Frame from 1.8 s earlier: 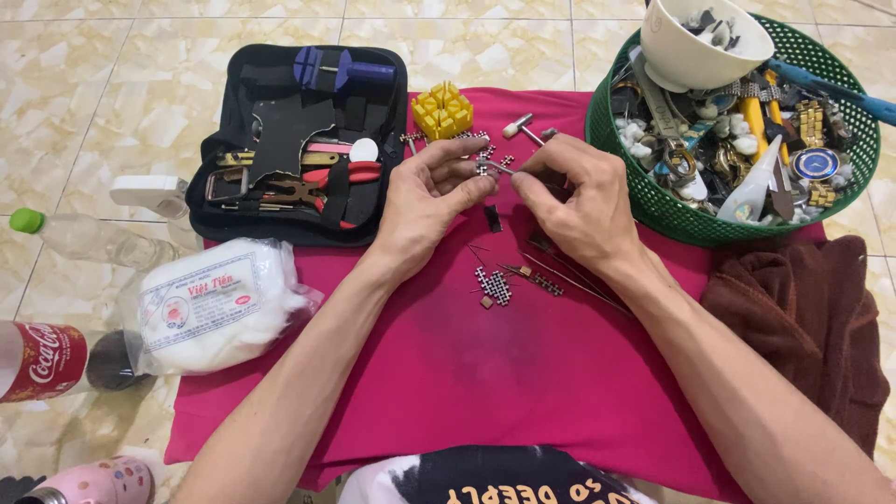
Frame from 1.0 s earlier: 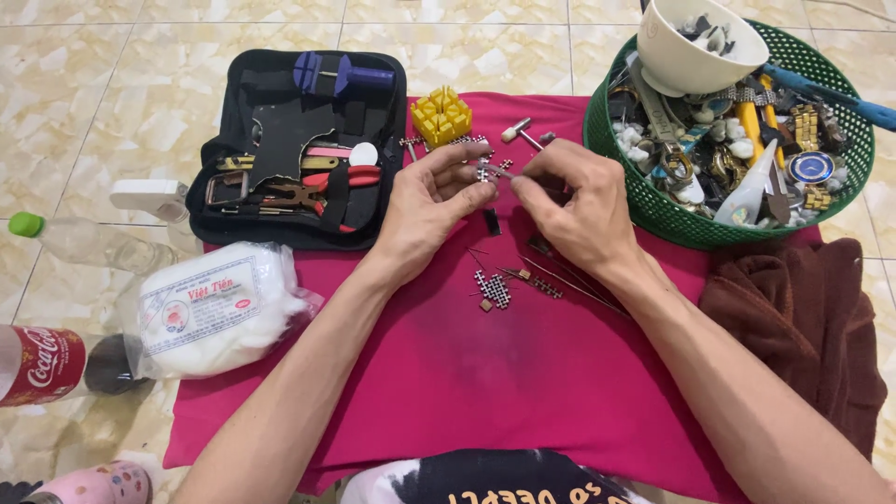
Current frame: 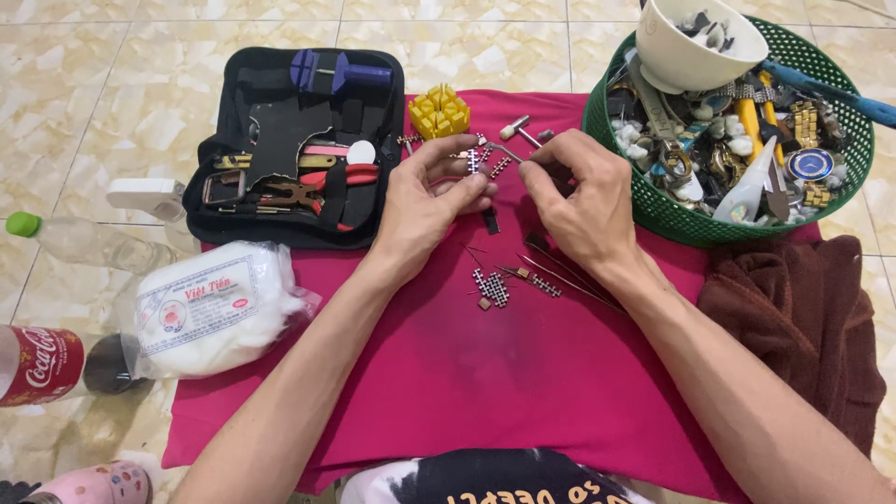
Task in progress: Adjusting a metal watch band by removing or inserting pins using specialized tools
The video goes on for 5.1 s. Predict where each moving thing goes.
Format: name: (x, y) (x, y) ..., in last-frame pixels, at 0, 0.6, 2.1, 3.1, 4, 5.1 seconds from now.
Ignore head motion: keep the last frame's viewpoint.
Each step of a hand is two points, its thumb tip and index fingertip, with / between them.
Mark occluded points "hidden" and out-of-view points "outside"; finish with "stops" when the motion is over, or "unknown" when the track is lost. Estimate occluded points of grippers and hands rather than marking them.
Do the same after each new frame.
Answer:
curved metal tweezers: (521, 162) (528, 160) (521, 157) (492, 181) (507, 180) (505, 193)
short metal watch band segment: (473, 161) (458, 154) (465, 153) (451, 161) hidden (439, 163)
left hand: (484, 179)/(478, 139) (477, 180)/(468, 137) (455, 147)/(454, 133) (437, 170)/(449, 146) (525, 157)/(521, 134) (472, 241)/(476, 225)
right hand: (525, 162)/(530, 163) (526, 161)/(533, 157) (524, 159)/(524, 154) (497, 183)/(495, 175) (509, 182)/(515, 180) (498, 200)/(503, 182)

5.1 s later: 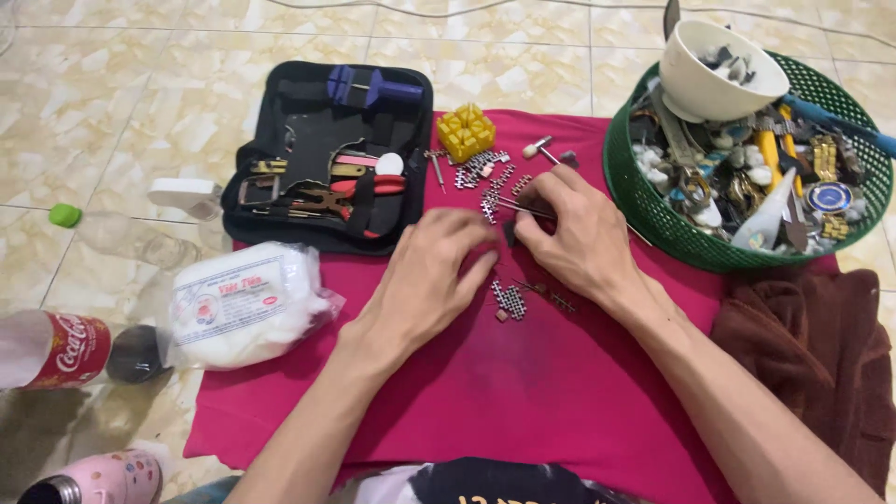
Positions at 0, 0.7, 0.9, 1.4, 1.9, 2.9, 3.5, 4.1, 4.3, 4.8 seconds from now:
curved metal tweezers: (526, 210) (401, 217) (386, 222) (384, 228) (367, 218) (364, 221) (375, 205) (355, 225) (362, 218) (389, 185)
plastic bag of cotton wool: (246, 305) (277, 309) (285, 310) (294, 256) stops
left hand: (493, 255)/(497, 240) (316, 255)/(317, 242) (312, 229)/(315, 225) (253, 163)/(256, 167) (274, 158)/(276, 177) (268, 158)/(274, 175) (264, 156)/(269, 177) stops
right hand: (519, 217)/(524, 200) (412, 226)/(406, 215) (393, 230)/(384, 215) (391, 236)/(381, 223) (371, 224)/(371, 213) (370, 227)/(370, 217) (384, 215)/(380, 209) (359, 233)/(361, 224) (369, 223)/(367, 218) (397, 188)/(394, 183)

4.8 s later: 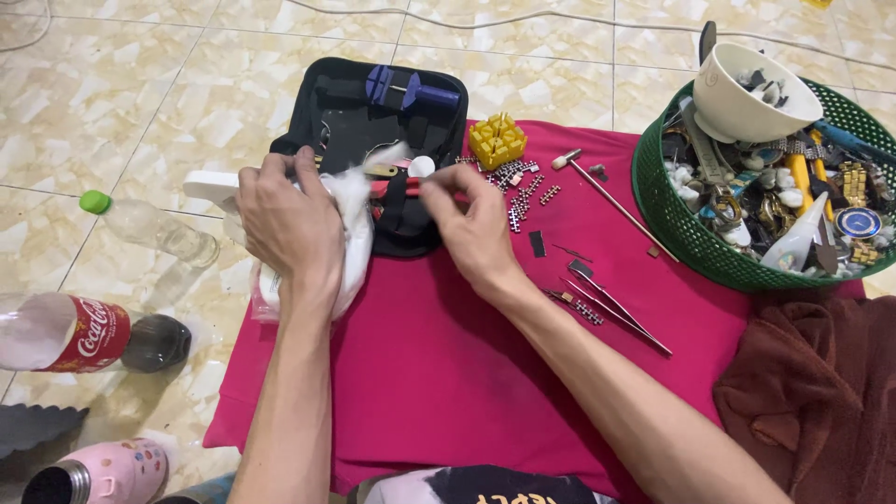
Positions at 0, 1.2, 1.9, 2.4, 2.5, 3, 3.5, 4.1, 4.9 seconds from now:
curved metal tweezers: (419, 182) (407, 181) (402, 182) (379, 215) (384, 212) (394, 211) (381, 197) (375, 218) (376, 219)
small tuft of cotton: (388, 157) (376, 160) (368, 155) (346, 186) (349, 185) (355, 185) (348, 172) (348, 187) (348, 197)
right hand: (426, 186)/(423, 181) (415, 191)/(410, 191) (409, 192)/(402, 189) (386, 222)/(382, 215) (392, 215)/(388, 210) (398, 215)/(398, 208) (385, 203)/(380, 200) (382, 223)/(380, 220) (380, 225)/(380, 221)

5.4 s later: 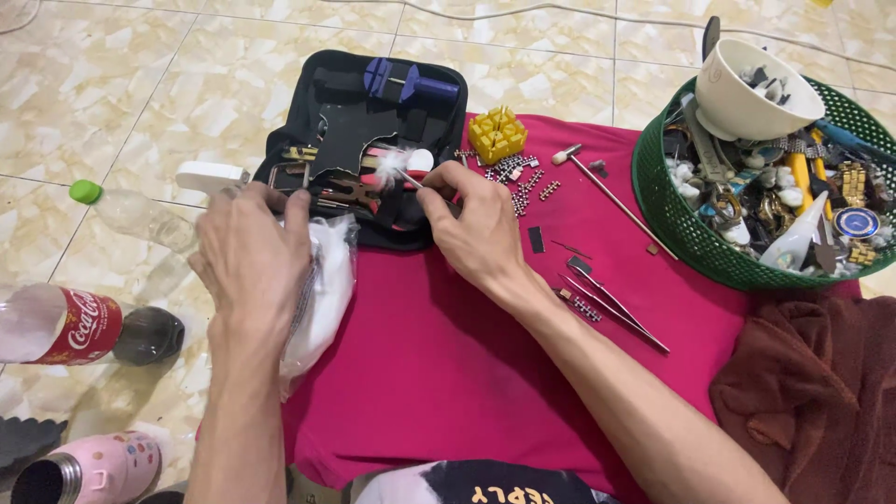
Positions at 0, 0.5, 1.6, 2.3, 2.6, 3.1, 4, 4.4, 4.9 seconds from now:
curved metal tweezers: (419, 186) (412, 182) (425, 181) (424, 175) (424, 176) (423, 177) (424, 174) (402, 157) (396, 162)
small tuft of cotton: (391, 167) (383, 162) (360, 149) (362, 141) (351, 137) (354, 141) (354, 140) (361, 137) (364, 140)
left hand: (300, 197)/(283, 215) (387, 150)/(391, 142) (369, 149)/(373, 130) (365, 148)/(368, 123) (355, 135)/(361, 129) (363, 144)/(365, 120) (361, 144)/(356, 119) (372, 140)/(367, 127) (373, 149)/(353, 128)
right hand: (424, 191)/(417, 188) (413, 186)/(411, 177) (426, 186)/(426, 177) (427, 185)/(427, 176) (427, 186)/(426, 179) (427, 186)/(427, 177) (429, 183)/(427, 175) (409, 164)/(403, 151) (403, 169)/(397, 159)

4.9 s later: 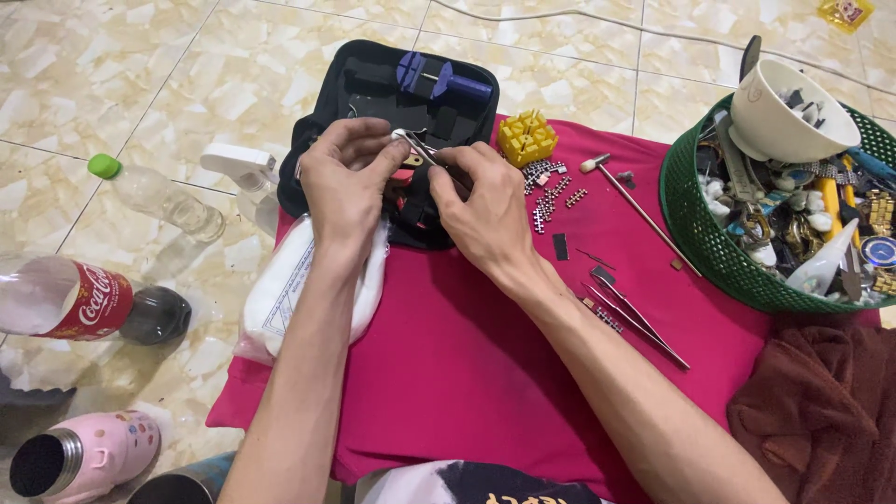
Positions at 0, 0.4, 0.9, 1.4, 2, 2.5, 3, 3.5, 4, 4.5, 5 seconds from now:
curved metal tweezers: (430, 158) (427, 159) (437, 164) (439, 161) (323, 158) (306, 157) stops
small tuft of cotton: (399, 134) (398, 136) (405, 142) (410, 135) (285, 141) (270, 140) stops
clear spray bottle with white trigger head: (245, 169) (245, 169) (245, 169) (245, 169) (245, 169) (235, 157) (240, 156) (239, 144) stops
left hand: (407, 144)/(389, 121) (408, 146)/(388, 123) (408, 149)/(385, 133) (427, 182)/(406, 140) (278, 165)/(192, 121) (277, 150)/(199, 126) (283, 174)/(210, 127) (277, 163)/(211, 105) (274, 164)/(218, 109) (275, 171)/(220, 116) (287, 158)/(213, 107)
right hand: (438, 166)/(431, 156) (434, 164)/(424, 158) (443, 169)/(432, 159) (447, 168)/(441, 162) (333, 165)/(337, 161) (317, 164)/(319, 163) (320, 167)/(322, 164) (314, 166)/(327, 172) (316, 165)/(330, 172) (314, 164)/(327, 172) (318, 164)/(321, 160)

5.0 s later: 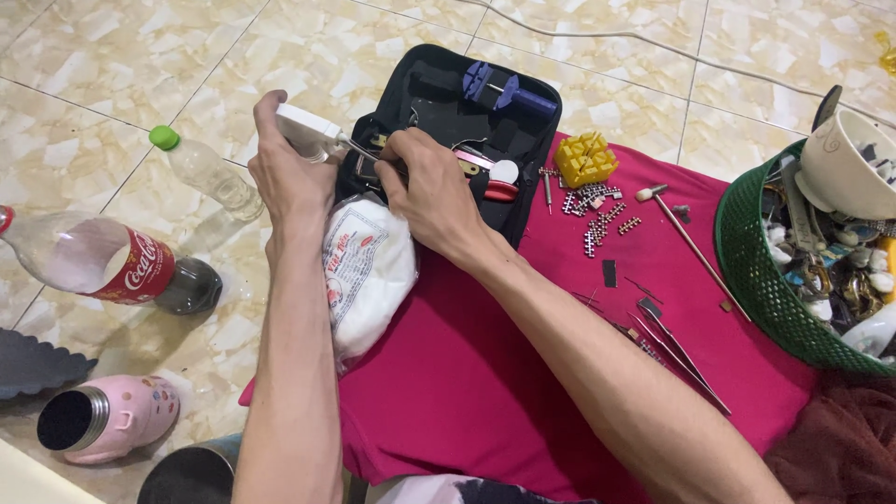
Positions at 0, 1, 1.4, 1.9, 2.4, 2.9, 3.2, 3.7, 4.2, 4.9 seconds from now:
curved metal tweezers: (371, 155) (373, 158) (381, 159) (390, 156) (511, 189) (673, 227) (676, 226) stops
small tuft of cotton: (340, 137) (340, 136) (353, 140) (359, 135) (485, 167) (651, 195) (654, 193) stops
clear spray bottle with white trigger head: (307, 133) (306, 138) (299, 142) (304, 153) (321, 172) stops
left hand: (345, 150)/(284, 94) (340, 159)/(282, 107) (337, 161)/(272, 111) (337, 182)/(279, 122) (432, 133)/(432, 115) (585, 215)/(595, 203) (631, 214)/(637, 214) (639, 240)/(630, 221) (632, 248)/(620, 227) (656, 249)/(639, 226)
right hand: (380, 161)/(383, 158) (382, 164)/(382, 161) (391, 164)/(391, 161) (399, 162)/(401, 158) (519, 200)/(521, 199) (679, 237)/(679, 232) stops

